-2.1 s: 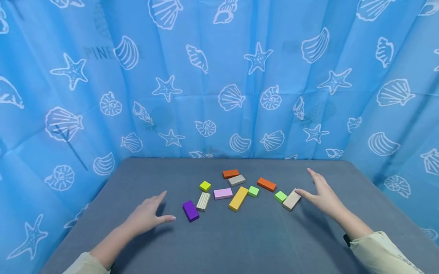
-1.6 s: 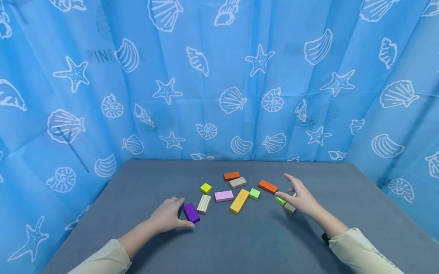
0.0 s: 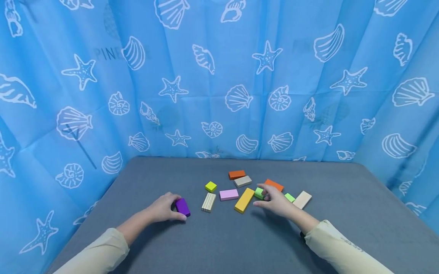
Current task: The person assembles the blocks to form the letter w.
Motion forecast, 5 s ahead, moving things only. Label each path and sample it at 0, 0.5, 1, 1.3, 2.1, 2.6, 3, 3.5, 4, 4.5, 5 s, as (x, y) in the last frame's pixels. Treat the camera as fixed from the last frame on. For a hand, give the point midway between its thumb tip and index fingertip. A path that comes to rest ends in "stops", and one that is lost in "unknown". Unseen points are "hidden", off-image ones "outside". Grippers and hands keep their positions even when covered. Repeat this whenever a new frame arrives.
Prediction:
long yellow-orange block: (244, 199) (244, 199) (244, 201) (244, 201) (243, 204) (241, 202) (237, 200) (225, 206) (214, 214) (208, 221) (200, 227)
right hand: (260, 195) (254, 197) (251, 197) (251, 198) (249, 200) (251, 199) (243, 190) (229, 196) (215, 204) (210, 210) (202, 216)

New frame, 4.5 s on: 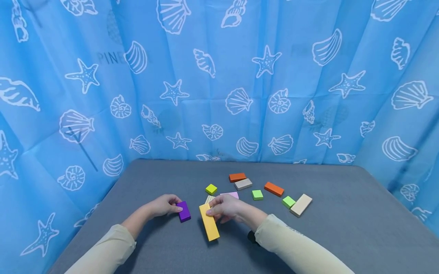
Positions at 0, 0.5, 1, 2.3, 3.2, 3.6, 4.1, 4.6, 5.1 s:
long yellow-orange block: (209, 222) (201, 228) (198, 233) (192, 234) stops
small yellow square block: (211, 189) (211, 189) (211, 189) (211, 189) (211, 189) (211, 189) (214, 189) (217, 186) (219, 205)
right hand: (211, 211) (203, 217) (200, 223) (198, 235) (217, 189) (214, 186) (218, 190) (219, 186) (221, 205)

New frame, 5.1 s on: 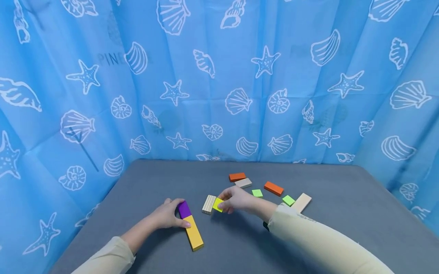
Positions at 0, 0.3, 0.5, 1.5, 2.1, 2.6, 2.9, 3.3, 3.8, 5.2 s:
small yellow square block: (219, 205) (216, 224) (215, 240) (209, 250) stops
striped wooden block: (209, 204) (209, 204) (209, 204) (209, 204) (209, 204) (209, 204) (209, 204) (209, 204) (209, 204) (221, 225)
right hand: (221, 205) (220, 224) (219, 239) (211, 246) (212, 246) (212, 247) (215, 229) (216, 203) (214, 204) (223, 220)

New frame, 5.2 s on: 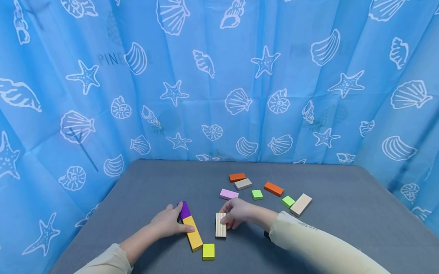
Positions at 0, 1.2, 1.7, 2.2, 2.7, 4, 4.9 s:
striped wooden block: (221, 225) (220, 234) stops
pink rectangular block: (229, 195) (229, 195) (229, 195) (228, 195) (227, 192) (223, 211) (223, 213)
right hand: (223, 220) (224, 230) (228, 204) (236, 198) (236, 190) (228, 208) (227, 210)

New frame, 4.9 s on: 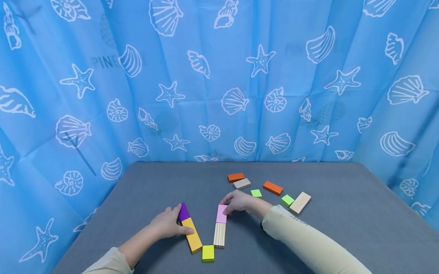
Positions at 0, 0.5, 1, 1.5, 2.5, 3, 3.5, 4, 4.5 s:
small green square block: (256, 193) (256, 193) (256, 193) (255, 194) (232, 202) stops
left hand: (191, 220) (190, 217) (216, 217) (226, 225) (226, 228) (229, 225) stops
right hand: (226, 210) (228, 205) (252, 187) (257, 195) (235, 200) (235, 201) (235, 202) (243, 182) (235, 200)

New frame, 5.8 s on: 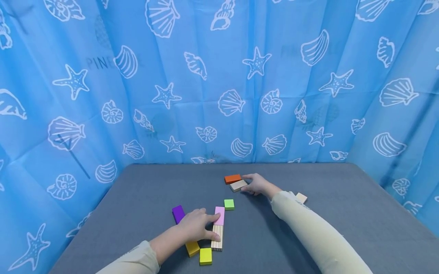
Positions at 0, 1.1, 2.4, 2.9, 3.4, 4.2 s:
plain beige wooden block: (239, 185) (243, 190) (241, 221) stops
right hand: (246, 184) (251, 185) (244, 214) (244, 212) (244, 212) (244, 183)

